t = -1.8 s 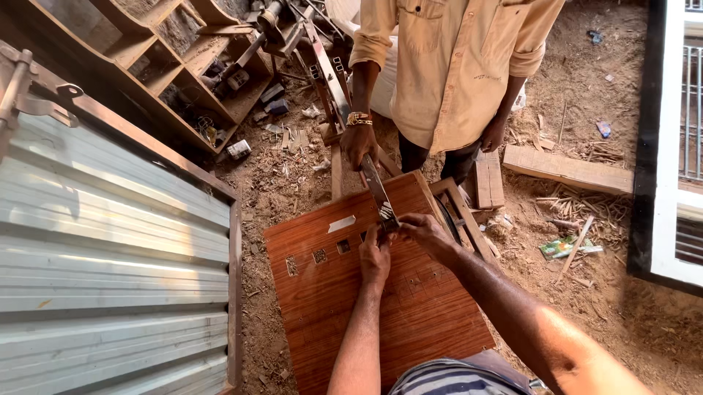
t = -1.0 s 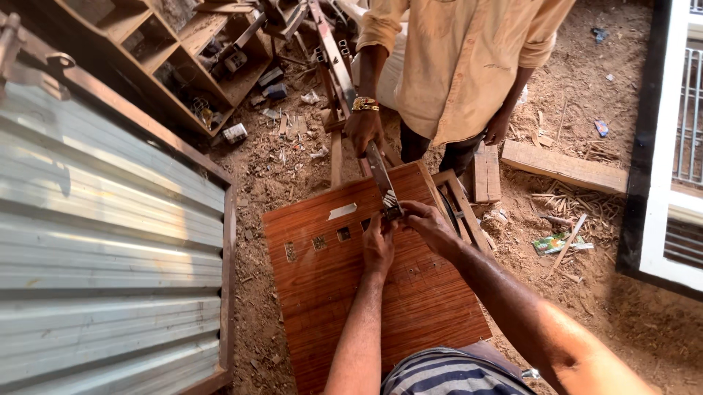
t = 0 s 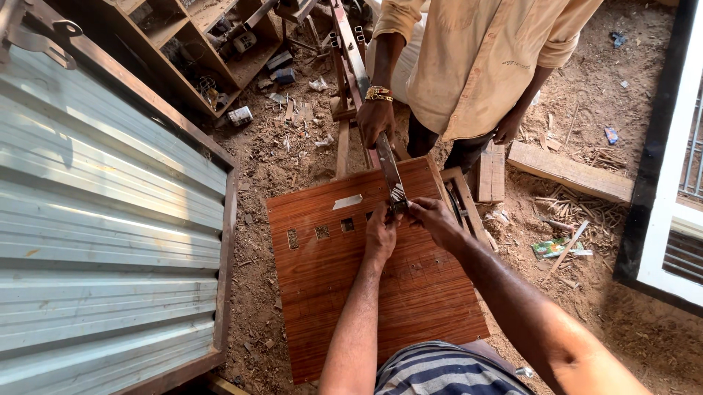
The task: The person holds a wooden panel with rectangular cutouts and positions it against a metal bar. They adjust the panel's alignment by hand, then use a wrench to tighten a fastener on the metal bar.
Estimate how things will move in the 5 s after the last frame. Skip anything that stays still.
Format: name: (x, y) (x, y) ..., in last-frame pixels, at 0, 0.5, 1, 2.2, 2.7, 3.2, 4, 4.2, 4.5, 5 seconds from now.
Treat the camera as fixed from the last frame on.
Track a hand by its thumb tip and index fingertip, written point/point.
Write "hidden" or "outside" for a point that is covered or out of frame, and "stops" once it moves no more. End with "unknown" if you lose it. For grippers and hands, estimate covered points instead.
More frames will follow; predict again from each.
slim metal wrench: hidden hidden hidden hidden outside (474, 267) (436, 250) (440, 253) (445, 257) (436, 253)
right hand: (411, 206)/(403, 211) (409, 209)/(403, 212) (408, 206)/(401, 206) outside outside (482, 294)/(476, 286) (438, 273)/(439, 262) (455, 245)/(452, 239) (448, 274)/(445, 266) (440, 281)/(438, 266)

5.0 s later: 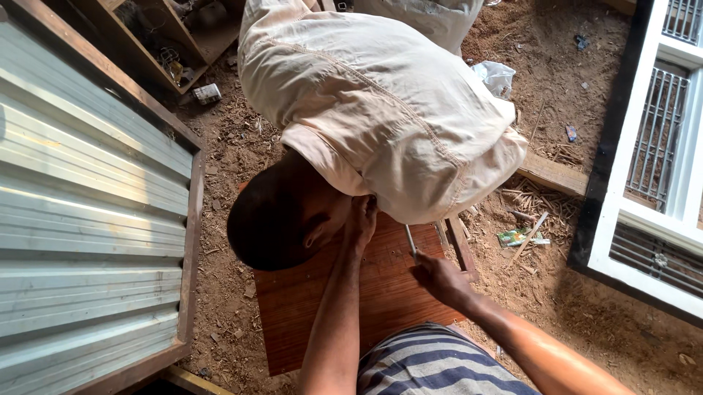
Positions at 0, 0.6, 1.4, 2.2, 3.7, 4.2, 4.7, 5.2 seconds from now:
reddish wooden panel with cutouts: (360, 259) (360, 259) (360, 259) (360, 259) (360, 259) (360, 259) (345, 261) (347, 256)
slim metal wrench: (412, 241) (417, 235) (410, 239) (418, 233) (421, 258) (444, 237) hidden hidden
left hand: (377, 199)/(376, 195) (384, 199)/(377, 185) (378, 200)/(372, 187) (381, 200)/(376, 189) (385, 200)/(377, 190) (382, 206)/(375, 189) (264, 287)/(225, 290) (272, 286)/(244, 283)
right hand: (415, 269)/(413, 255) (425, 268)/(425, 269) (411, 272)/(415, 258) (426, 264)/(423, 260) (415, 275)/(418, 277) (442, 262)/(442, 262) (481, 341)/(485, 342) (474, 343)/(477, 338)

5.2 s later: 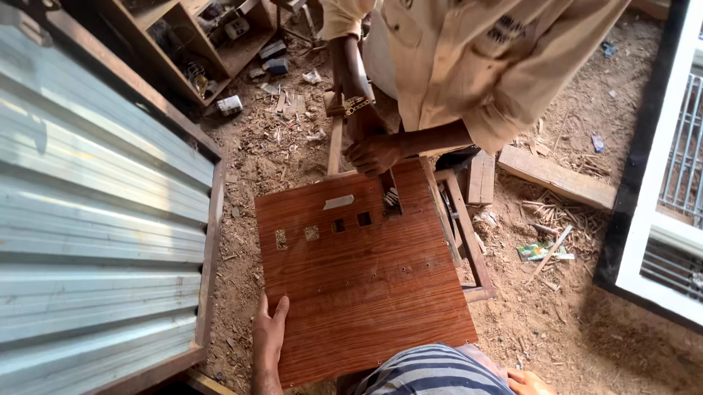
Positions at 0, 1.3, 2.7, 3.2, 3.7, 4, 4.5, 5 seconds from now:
reddish wooden panel with cutouts: (360, 268) (359, 262) (343, 235) (337, 224) (355, 193) (362, 187) stops
left hand: (285, 296)/(258, 292) (287, 287)/(261, 280) (342, 327)/(330, 324) (340, 321)/(337, 317) (303, 263)/(274, 262) (310, 257)/(273, 253) (309, 251)/(270, 242) (404, 197)/(393, 191)
right hand: (491, 361)/(495, 355) (452, 282)/(460, 258) (426, 328)/(426, 297) (434, 231)/(444, 194) (435, 255)/(450, 230) (434, 256)/(453, 235) (435, 252)/(453, 220) (433, 248)/(451, 216)

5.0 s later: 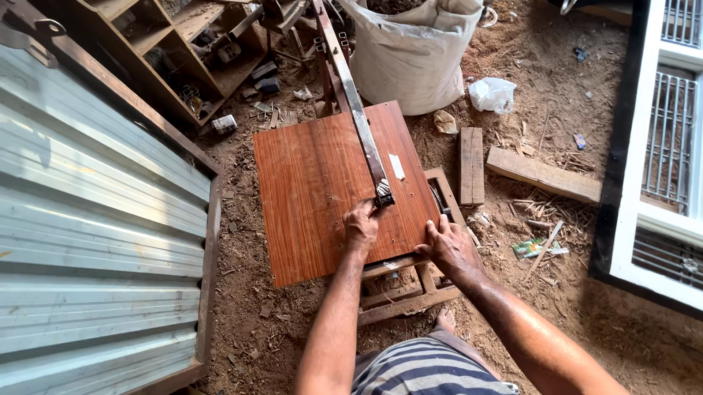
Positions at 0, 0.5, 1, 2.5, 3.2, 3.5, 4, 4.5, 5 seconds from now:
left hand: (385, 204)/(376, 200) (388, 213)/(372, 206) (302, 240)/(269, 236) (390, 257)/(345, 227) (396, 255)/(349, 225) (388, 260)/(342, 231) stops
right hand: (416, 251)/(432, 220) (414, 253)/(430, 222) (417, 258)/(430, 227) (441, 204)/(445, 203) (447, 201)/(436, 197) (438, 214)/(433, 200) (447, 213)/(436, 200) (447, 210)/(436, 196) (437, 211)/(436, 194)

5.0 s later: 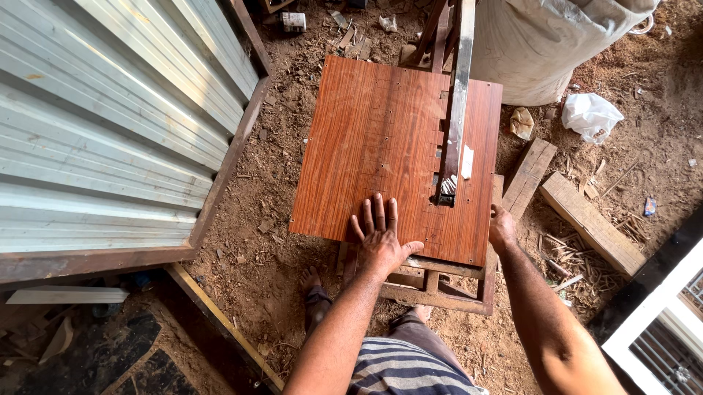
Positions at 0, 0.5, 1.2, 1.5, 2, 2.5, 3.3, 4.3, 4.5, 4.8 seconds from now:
right hand: (486, 221)/(492, 203) (485, 222)/(490, 206) (485, 280)/(491, 286) (503, 247)/(503, 244) (489, 218)/(490, 223) (490, 284)/(493, 289) (477, 286)/(485, 297) (541, 296)/(548, 300) (496, 256)/(494, 251) (451, 224)/(488, 209)

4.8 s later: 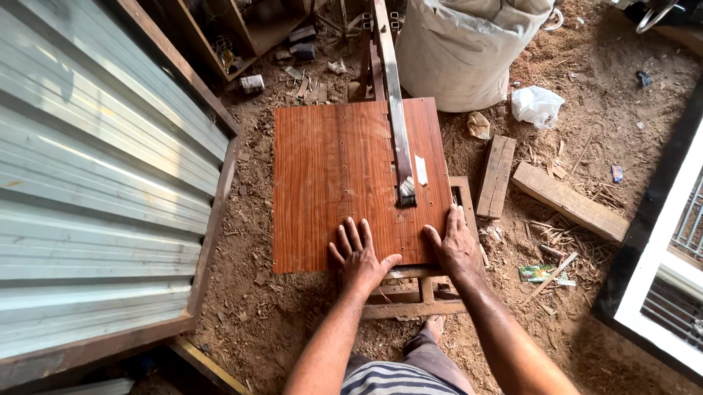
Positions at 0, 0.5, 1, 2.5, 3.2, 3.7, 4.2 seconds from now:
reddish wooden panel with cutouts: (361, 182) (364, 182) (365, 175) (368, 176) stops
left hand: (400, 259)/(360, 221) (322, 245)/(270, 228) (322, 243)/(270, 224) (320, 238)/(270, 219) (321, 234)/(271, 211) stops

